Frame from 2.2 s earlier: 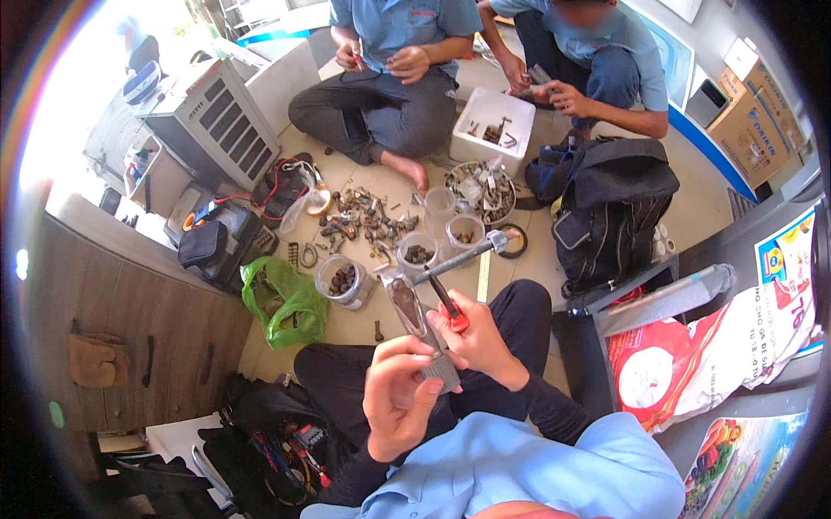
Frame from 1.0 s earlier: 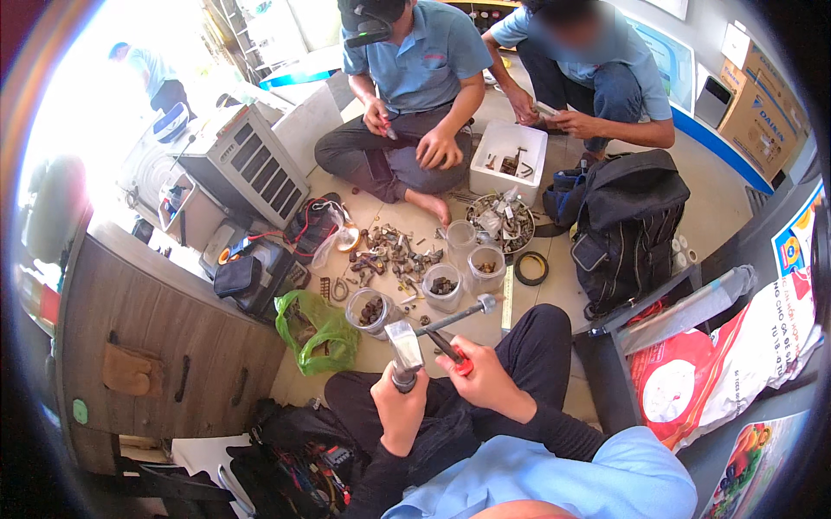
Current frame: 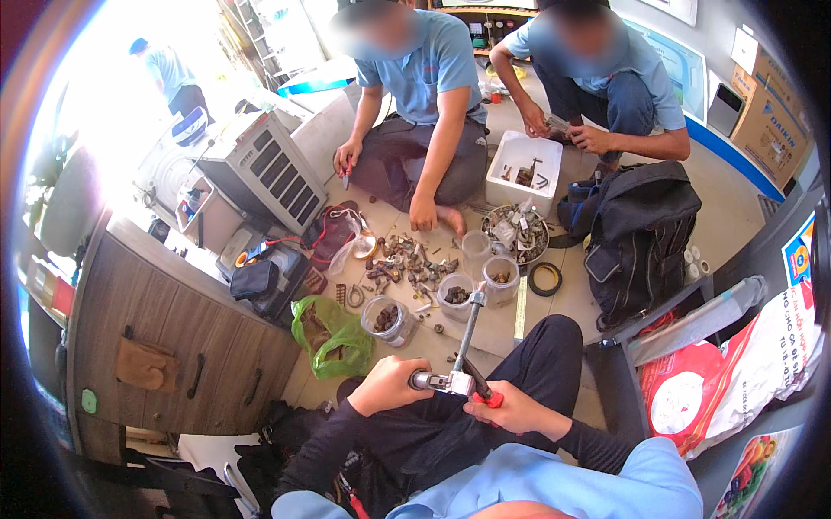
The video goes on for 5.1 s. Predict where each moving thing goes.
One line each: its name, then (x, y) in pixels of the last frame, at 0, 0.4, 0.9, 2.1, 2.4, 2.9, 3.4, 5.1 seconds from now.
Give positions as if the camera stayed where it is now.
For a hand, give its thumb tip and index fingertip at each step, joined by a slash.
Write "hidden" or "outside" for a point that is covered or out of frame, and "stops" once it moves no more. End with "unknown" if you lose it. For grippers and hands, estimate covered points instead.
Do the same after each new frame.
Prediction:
silver metal tube cutter: (444, 383) (430, 379) (426, 362) (415, 332) (405, 345) (422, 366) (433, 342) (395, 353)
red-handled pliers: (483, 388) (478, 392) (479, 381) (472, 357) (462, 367) (480, 435) (476, 326) (481, 366)
gray pipe with flare nut: (470, 327) (466, 329) (475, 320) (463, 318) (455, 327) (454, 351) (487, 283) (480, 335)
left hand: (430, 394)/(427, 377) (419, 366)/(407, 361) (409, 340)/(396, 335) (371, 284)/(386, 295) (384, 293)/(384, 310) (465, 419)/(467, 407) (465, 378)/(429, 342) (364, 272)/(377, 287)
right hand: (464, 411)/(476, 411) (459, 411)/(474, 414) (461, 400)/(472, 401) (459, 366)/(473, 365) (451, 374)/(463, 376) (451, 416)/(461, 424) (455, 341)/(464, 348) (461, 372)/(472, 369)

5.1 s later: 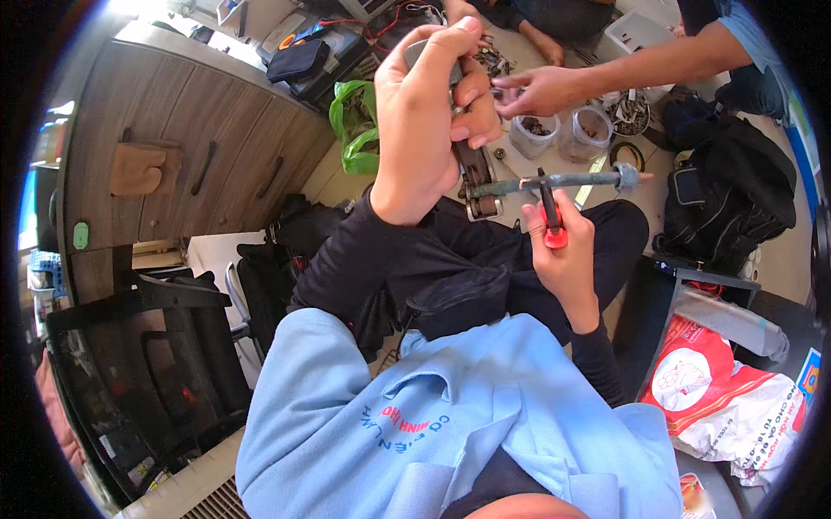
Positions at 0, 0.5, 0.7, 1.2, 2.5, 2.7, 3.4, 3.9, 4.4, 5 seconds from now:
silver metal tube cutter: (469, 153) (515, 194) (535, 193) (490, 204) (449, 142) (433, 151) (458, 213) (416, 199) (437, 190) (451, 272)
red-handled pliers: (552, 218) (544, 197) (556, 204) (551, 213) (528, 226) (517, 222) (500, 230) (504, 214) (518, 211) (534, 222)
gray pipe with flare nut: (565, 180) (573, 153) (593, 144) (577, 168) (512, 194) (504, 189) (498, 152) (500, 172) (518, 175) (525, 249)
left hand: (461, 26)/(474, 52) (550, 306)/(540, 289) (570, 265)/(554, 260) (511, 305)/(496, 289) (447, 65)/(458, 60) (444, 44)/(428, 56) (512, 261)/(463, 264) (379, 142)/(366, 137) (396, 143)/(408, 142) (425, 290)/(429, 327)
right hand: (525, 214)/(539, 217) (513, 225)/(518, 230) (518, 201)/(530, 217) (518, 209)/(535, 218) (518, 235)/(528, 224) (511, 229)/(522, 219) (478, 234)/(486, 238) (489, 224)/(506, 222) (506, 220)/(520, 217) (522, 216)/(537, 209)

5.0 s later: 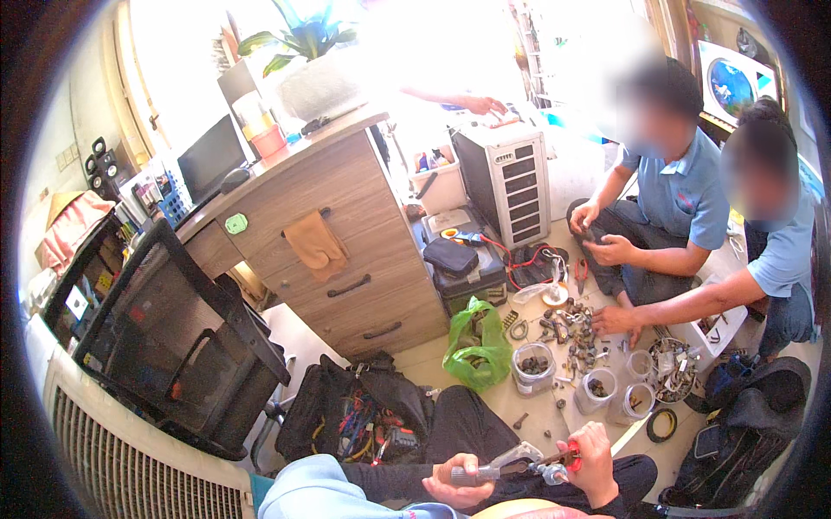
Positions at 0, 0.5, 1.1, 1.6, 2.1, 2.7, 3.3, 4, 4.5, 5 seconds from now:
silver metal tube cutter: (496, 466) (503, 448) (498, 426) (502, 437) (498, 439) (506, 457) (505, 439) (491, 463) (534, 442) (568, 450)
red-handled pliers: (566, 455) (579, 436) (545, 459) (544, 469) (541, 472) (535, 476) (542, 475) (510, 504) (564, 442) (581, 430)
gray pipe with flare nut: (551, 472) (564, 445) (557, 430) (554, 446) (535, 459) (539, 454) (547, 451) (516, 478) (582, 407) (596, 393)
left hand: (471, 470)/(459, 494) (498, 479)/(525, 477) (505, 406)/(501, 383) (502, 432)/(517, 407) (499, 405)/(515, 418) (499, 406)/(487, 422) (512, 390)/(498, 404) (488, 518)/(490, 507) (546, 472)/(526, 453) (562, 470)/(561, 471)
right hand: (559, 449)/(572, 447) (573, 440)/(583, 438) (519, 460)/(527, 466) (527, 469)/(539, 472) (540, 480)/(548, 469) (521, 479)/(531, 475) (531, 478)/(542, 477) (492, 503)/(502, 505) (548, 441)/(557, 452) (557, 437)/(575, 434)

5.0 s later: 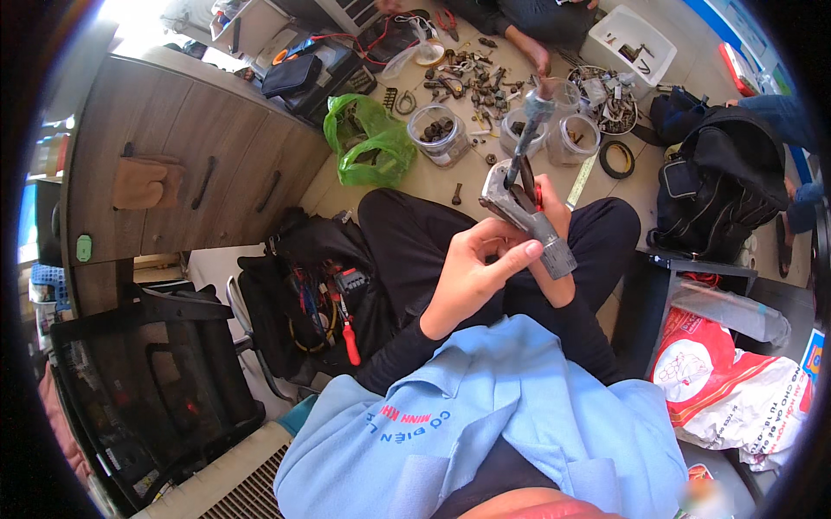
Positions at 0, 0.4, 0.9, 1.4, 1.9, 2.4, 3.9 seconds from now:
silver metal tube cutter: (526, 218) (499, 211) (465, 206) (509, 197) (493, 189) (472, 237) (424, 222)
red-handled pliers: (530, 186) (539, 182) (543, 189) (537, 201) (531, 214) (523, 233) (504, 238)
gray pipe with flare nut: (527, 135) (537, 129) (557, 143) (559, 144) (562, 145) (541, 182) (504, 190)
left hand: (530, 247)/(530, 247) (508, 251)/(535, 235) (478, 253)/(482, 267) (531, 262)/(514, 259) (521, 258)/(501, 265) (463, 250)/(465, 212) (462, 237)/(447, 238)
right hand: (505, 203)/(525, 193) (526, 190)/(537, 183) (518, 184)/(533, 189) (497, 219)/(491, 208) (493, 208)/(501, 213) (487, 243)/(504, 249) (486, 267)/(499, 269)

